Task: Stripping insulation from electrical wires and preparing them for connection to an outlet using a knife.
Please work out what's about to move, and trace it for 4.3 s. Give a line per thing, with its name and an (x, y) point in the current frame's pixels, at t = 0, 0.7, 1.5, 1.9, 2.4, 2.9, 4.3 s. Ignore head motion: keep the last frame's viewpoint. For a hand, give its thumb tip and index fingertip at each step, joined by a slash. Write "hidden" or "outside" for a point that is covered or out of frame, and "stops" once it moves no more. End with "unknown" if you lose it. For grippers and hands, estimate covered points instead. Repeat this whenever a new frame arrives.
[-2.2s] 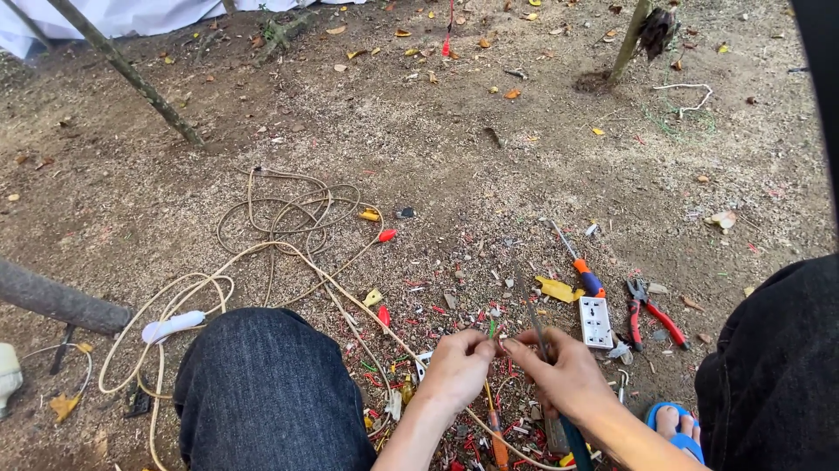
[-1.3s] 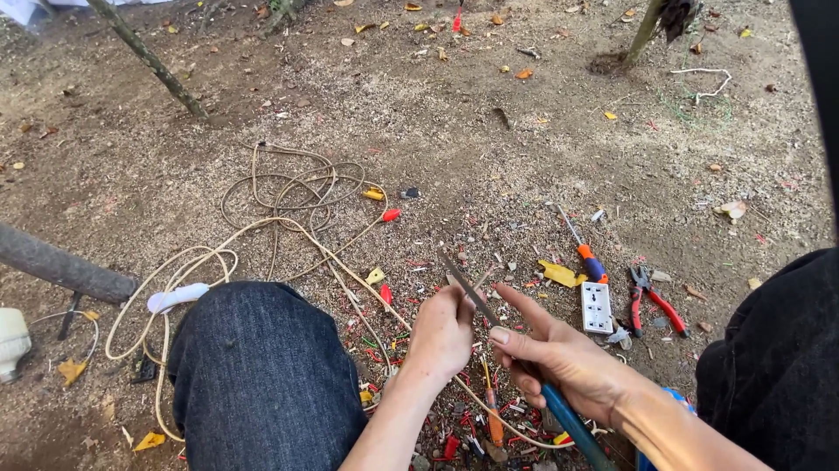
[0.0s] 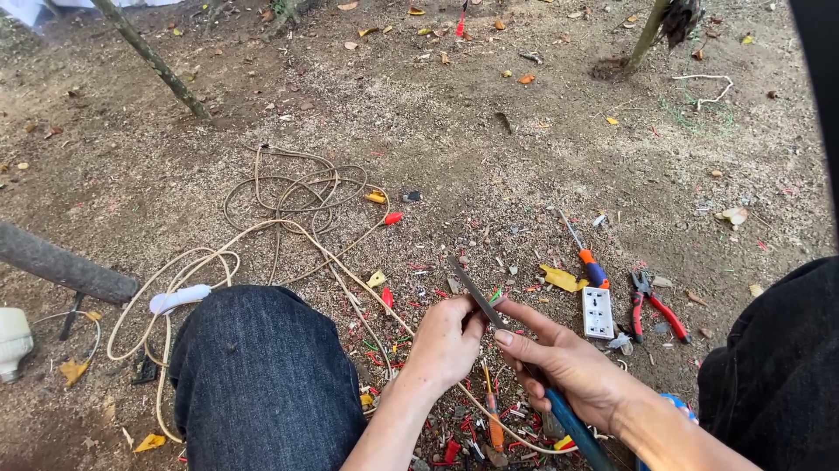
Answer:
electrical cable with green and red wire ends: (488, 306) (489, 307) (488, 310) (488, 312) (490, 314) (493, 323) (497, 324)
left hand: (478, 323)/(492, 322) (485, 326)/(499, 323) (485, 327)/(496, 336) (474, 324)/(490, 336) (476, 326)/(490, 340) (480, 334)/(496, 348) (484, 334)/(497, 342)
right hand: (507, 335)/(495, 304) (508, 335)/(496, 311) (505, 338)/(494, 311) (507, 343)/(490, 313) (511, 343)/(492, 316) (511, 344)/(499, 325) (507, 340)/(499, 326)

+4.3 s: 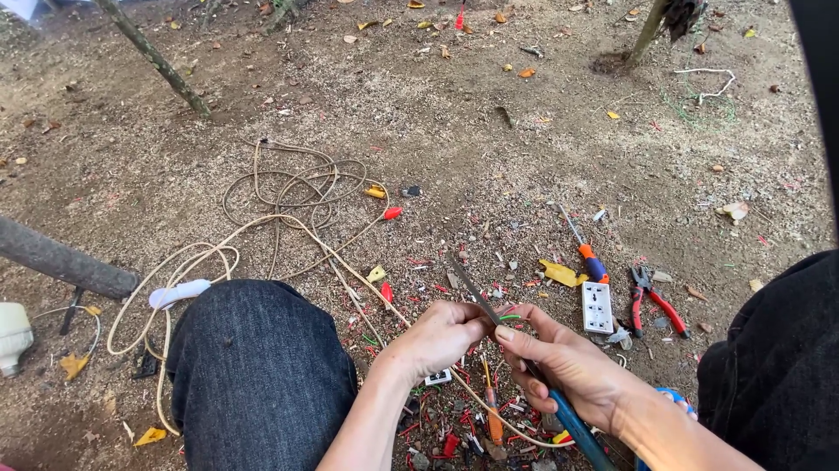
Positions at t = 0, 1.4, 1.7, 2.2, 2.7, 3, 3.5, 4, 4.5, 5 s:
left hand: (484, 327)/(497, 336) (487, 326)/(491, 337) (490, 328)/(495, 329) (487, 324)/(498, 322) (488, 322)/(500, 315) (490, 325)/(500, 318) (487, 329)/(501, 340) (475, 321)/(493, 332) (474, 309)/(477, 334) (478, 322)/(490, 338)
right hand: (507, 333)/(499, 319) (507, 330)/(493, 307) (507, 329)/(494, 306) (511, 327)/(495, 302) (513, 324)/(498, 302) (513, 323)/(506, 311) (504, 334)/(496, 313) (505, 334)/(491, 309) (504, 334)/(490, 321) (506, 331)/(496, 323)

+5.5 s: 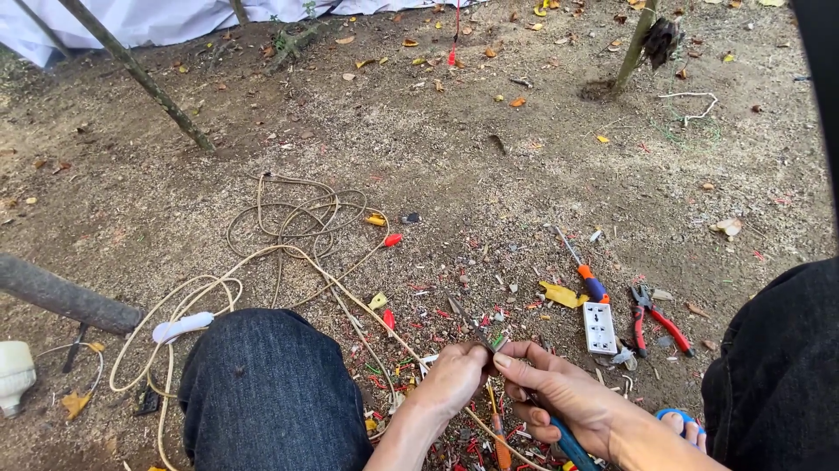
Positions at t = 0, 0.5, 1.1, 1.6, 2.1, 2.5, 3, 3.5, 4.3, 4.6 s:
knife with blue handle: (535, 399) (534, 394) (533, 398) (533, 398) (536, 401) (537, 400) (534, 399) (555, 381) (552, 416) (551, 385)
electrical cable with green and red wire ends: (494, 345) (496, 344) (493, 346) (492, 338) (488, 339) (492, 344) (494, 346) (498, 350) (504, 363) (503, 349)
left hand: (480, 353)/(498, 371) (484, 361)/(489, 368) (477, 354)/(493, 368) (476, 348)/(496, 353) (475, 348)/(495, 355) (475, 356)/(494, 366) (477, 358)/(494, 369) (486, 344)/(497, 361) (499, 376)/(509, 387) (495, 359)/(505, 362)
right hand: (505, 360)/(499, 357) (506, 356)/(500, 353) (503, 358)/(495, 358) (506, 360)/(494, 342) (506, 366)/(489, 339) (509, 362)/(496, 340) (508, 362)/(495, 345) (515, 353)/(509, 361) (511, 365)/(513, 369) (517, 354)/(515, 359)

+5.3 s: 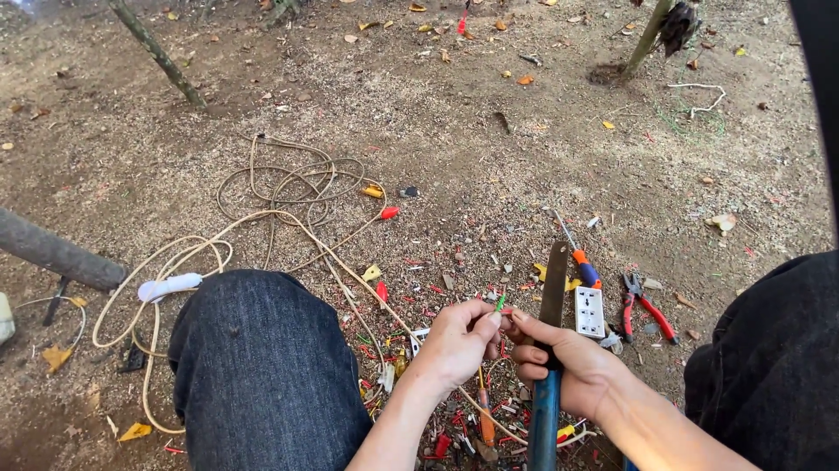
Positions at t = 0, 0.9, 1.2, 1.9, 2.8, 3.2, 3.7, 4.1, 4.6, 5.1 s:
knife with blue handle: (548, 360) (540, 354) (537, 355) (532, 352) (543, 345) (547, 353) (539, 355) (544, 342) (529, 354) (521, 363)
electrical cable with green and red wire ends: (498, 309) (508, 329) (506, 330) (499, 328) (514, 324) (502, 327) (503, 312) (490, 298) (450, 265) (477, 288)
left hand: (491, 319)/(507, 327) (510, 328)/(507, 328) (502, 323)/(506, 324) (494, 318)/(491, 323) (509, 320)/(504, 321) (494, 344)/(502, 340) (493, 323)/(503, 318) (485, 308)/(489, 305) (445, 276)/(451, 266) (470, 300)/(478, 304)
right hand: (521, 312)/(509, 318) (506, 339)/(507, 344) (506, 339)/(501, 341) (502, 333)/(498, 336) (514, 322)/(514, 343) (520, 325)/(517, 336) (517, 321)/(514, 326) (516, 305)/(508, 315) (513, 292)/(479, 290) (493, 325)/(487, 286)

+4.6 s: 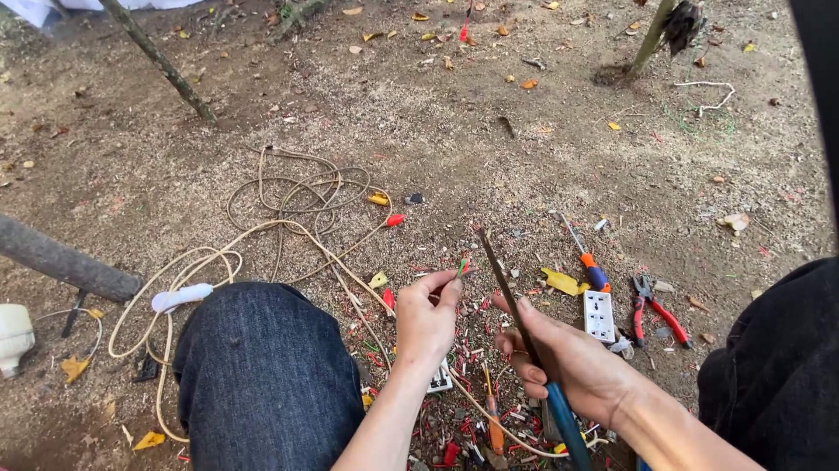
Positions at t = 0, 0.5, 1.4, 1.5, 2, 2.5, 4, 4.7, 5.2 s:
knife with blue handle: (541, 364) (533, 372) (536, 372) (536, 371) (538, 376) (539, 378) (537, 381) (551, 349) (553, 352)
electrical cable with green and red wire ends: (459, 273) (487, 297) (491, 302) (490, 301) (493, 308) (496, 312) (495, 315) (488, 306) (509, 328)
left hand: (454, 285)/(460, 275) (480, 309)/(488, 312) (483, 315)/(492, 315) (482, 316)/(493, 315) (485, 327)/(495, 328) (487, 332)/(497, 332) (478, 322)/(492, 342) (481, 316)/(489, 328) (499, 336)/(506, 349)
right hand: (523, 301)/(489, 299) (504, 334)/(497, 295) (509, 337)/(493, 303) (508, 337)/(495, 303) (510, 337)/(495, 315) (514, 336)/(499, 319) (513, 342)/(496, 323) (518, 320)/(494, 321) (522, 332)/(522, 336)

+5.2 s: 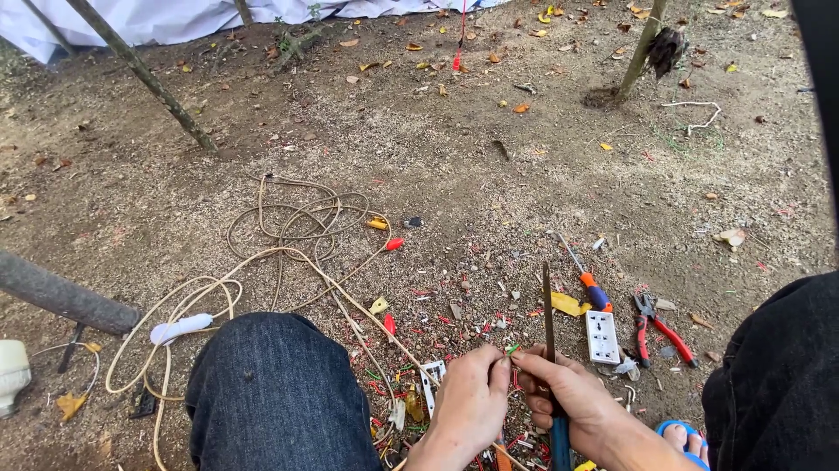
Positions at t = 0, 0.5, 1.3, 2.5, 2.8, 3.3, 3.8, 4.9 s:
knife with blue handle: (553, 377) (555, 383) (558, 380) (533, 404) (530, 403) (535, 397) (534, 398) (537, 403)
electrical cable with green and red wire ends: (509, 353) (510, 360) (513, 353) (476, 328) (486, 336) (490, 329) stops
left hand: (499, 363)/(507, 376) (503, 374)/(507, 378) (510, 366)/(511, 369) (470, 341)/(488, 349) (479, 349)/(492, 352) (485, 348)/(497, 337) (485, 348)/(492, 344) (487, 354)/(493, 355)
right hand: (521, 358)/(522, 361) (525, 364)/(526, 379) (528, 348)/(521, 362) (500, 357)/(483, 331) (495, 375)/(492, 332) (503, 367)/(496, 327) (502, 369)/(487, 332) (510, 364)/(494, 344)

